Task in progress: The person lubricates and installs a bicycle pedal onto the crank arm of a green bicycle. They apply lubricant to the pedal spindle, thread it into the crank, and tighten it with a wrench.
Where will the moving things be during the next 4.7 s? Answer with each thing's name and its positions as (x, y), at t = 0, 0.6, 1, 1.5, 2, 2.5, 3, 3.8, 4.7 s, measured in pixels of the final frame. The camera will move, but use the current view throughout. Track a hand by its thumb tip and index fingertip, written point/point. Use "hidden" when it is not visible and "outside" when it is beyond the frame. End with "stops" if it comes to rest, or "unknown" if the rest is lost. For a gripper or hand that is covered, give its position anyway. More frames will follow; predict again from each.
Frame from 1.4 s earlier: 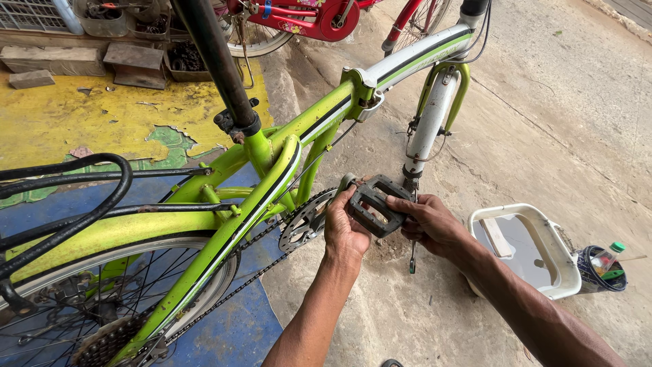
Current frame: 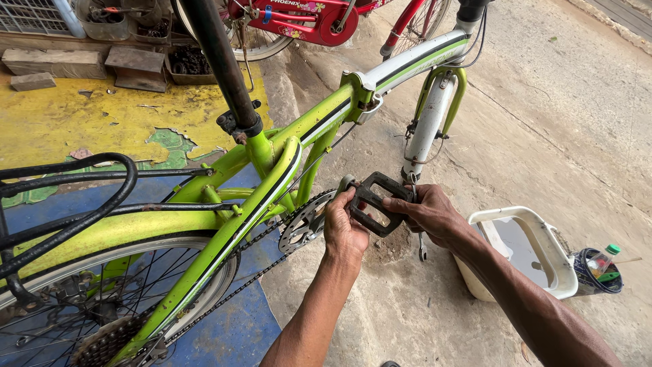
black bicycle pedal: (381, 204) (401, 206) (408, 212) (405, 211) (398, 218) (397, 219) (384, 213) (375, 208) (375, 208)
metal wrench: (420, 224) (429, 225) (418, 206) (415, 206) (413, 210) (411, 215) (409, 220) (396, 217) (406, 210)
left hand: (350, 190)/(351, 181) (390, 207)/(386, 201) (409, 222)/(408, 210) (399, 221)/(398, 213) (374, 210)/(382, 209) (376, 210)/(384, 209) (356, 198)/(360, 194) (348, 192)/(354, 184) (348, 188)/(348, 182)
right hand: (387, 205)/(394, 212) (401, 221)/(398, 214) (398, 218)/(388, 198) (393, 217)/(390, 200) (387, 220)/(385, 206) (385, 224)/(382, 208) (391, 214)/(399, 213) (383, 209)/(391, 207) (382, 207)/(391, 212)

